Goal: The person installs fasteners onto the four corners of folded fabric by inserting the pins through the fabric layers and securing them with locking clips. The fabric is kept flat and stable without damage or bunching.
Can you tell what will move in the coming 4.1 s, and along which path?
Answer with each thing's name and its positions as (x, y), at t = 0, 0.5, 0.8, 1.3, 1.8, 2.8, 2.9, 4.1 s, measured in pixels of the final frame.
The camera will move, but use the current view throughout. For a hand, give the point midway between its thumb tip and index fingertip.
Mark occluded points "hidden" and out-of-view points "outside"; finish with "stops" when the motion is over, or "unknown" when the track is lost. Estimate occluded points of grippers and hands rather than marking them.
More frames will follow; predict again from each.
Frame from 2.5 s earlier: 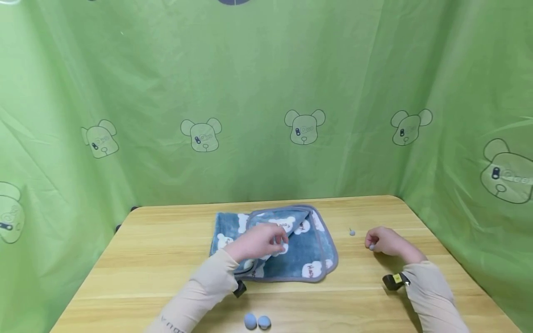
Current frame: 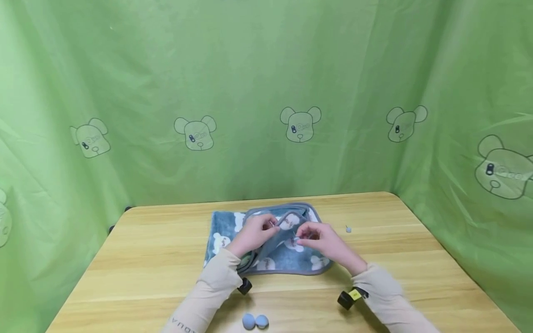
left hand: (293, 227) (295, 228) (296, 229) (298, 232) (300, 235) (303, 242) (303, 241) (278, 315)
right hand: (310, 239) (302, 238) (302, 236) (304, 237) (304, 226) (306, 235) stops

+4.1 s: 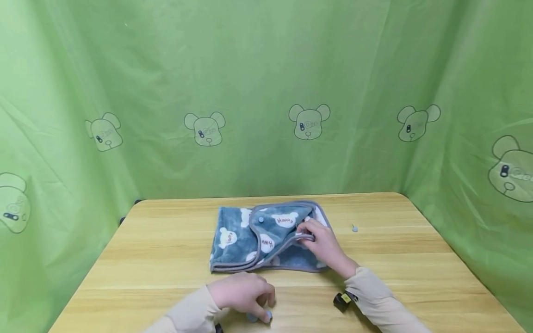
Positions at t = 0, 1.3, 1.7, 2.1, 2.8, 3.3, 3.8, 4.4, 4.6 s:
round blue locking clip: (267, 314) (284, 242) (289, 218) (290, 216) (292, 220) (293, 223) (295, 224) stops
left hand: (283, 311) (302, 241) (305, 216) (305, 214) (306, 218) (308, 220) stops

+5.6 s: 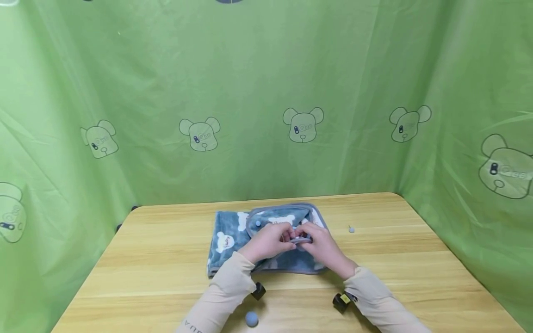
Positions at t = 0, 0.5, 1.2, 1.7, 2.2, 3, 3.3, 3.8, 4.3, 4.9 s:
small blue fastener pin: (351, 229) (351, 229) (351, 229) (350, 230) (350, 228) (346, 226) (343, 226) (343, 227) (341, 227) (311, 224)
left hand: (307, 241) (301, 230) (262, 219) (262, 225) (283, 223) (315, 269) (315, 271) (315, 263) (312, 242) (299, 218)
right hand: (308, 237) (313, 228) (359, 221) (362, 234) (362, 227) (355, 225) (354, 225) (353, 226) (351, 225) (325, 223)

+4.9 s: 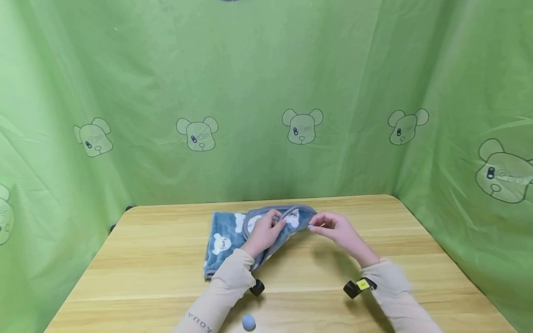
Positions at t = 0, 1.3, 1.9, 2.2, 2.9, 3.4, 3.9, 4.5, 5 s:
small blue fastener pin: (311, 227) (300, 233) (301, 234) hidden hidden hidden hidden hidden hidden
round blue locking clip: (248, 322) (248, 322) (248, 322) (248, 322) (248, 322) (248, 322) (249, 321) (262, 299) (282, 248)
left hand: (297, 219) (307, 228) (309, 231) (310, 232) (288, 241) (271, 302) (264, 323) (277, 298) (300, 246)
right hand: (323, 225) (315, 229) (316, 223) (316, 227) (314, 230) stops

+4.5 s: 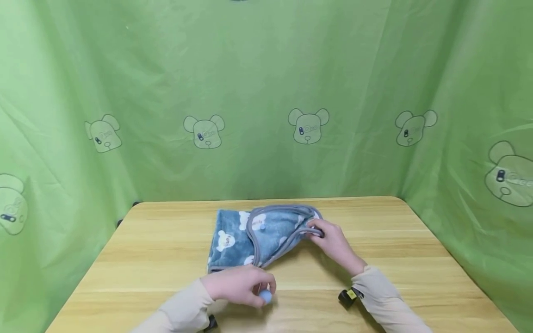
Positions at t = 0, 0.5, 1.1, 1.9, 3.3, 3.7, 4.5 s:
round blue locking clip: (265, 297) (286, 246) (294, 215) (301, 220) (304, 225) (304, 225) hidden
left hand: (280, 296) (304, 245) (311, 212) (315, 216) (318, 221) (318, 219) (268, 199)

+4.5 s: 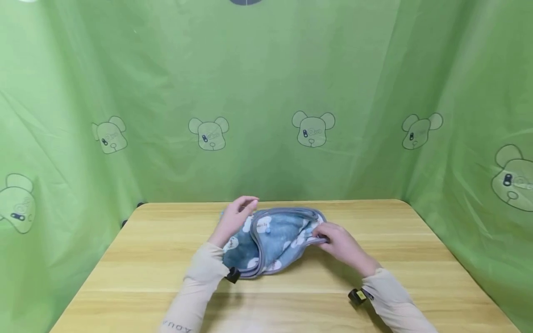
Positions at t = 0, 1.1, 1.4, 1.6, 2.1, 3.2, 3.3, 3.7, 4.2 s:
left hand: (271, 200) (237, 219) (237, 222) stops
right hand: (326, 240) (339, 266) (335, 263) (318, 237) (274, 205) (275, 219) (278, 219) (297, 219) (334, 258)

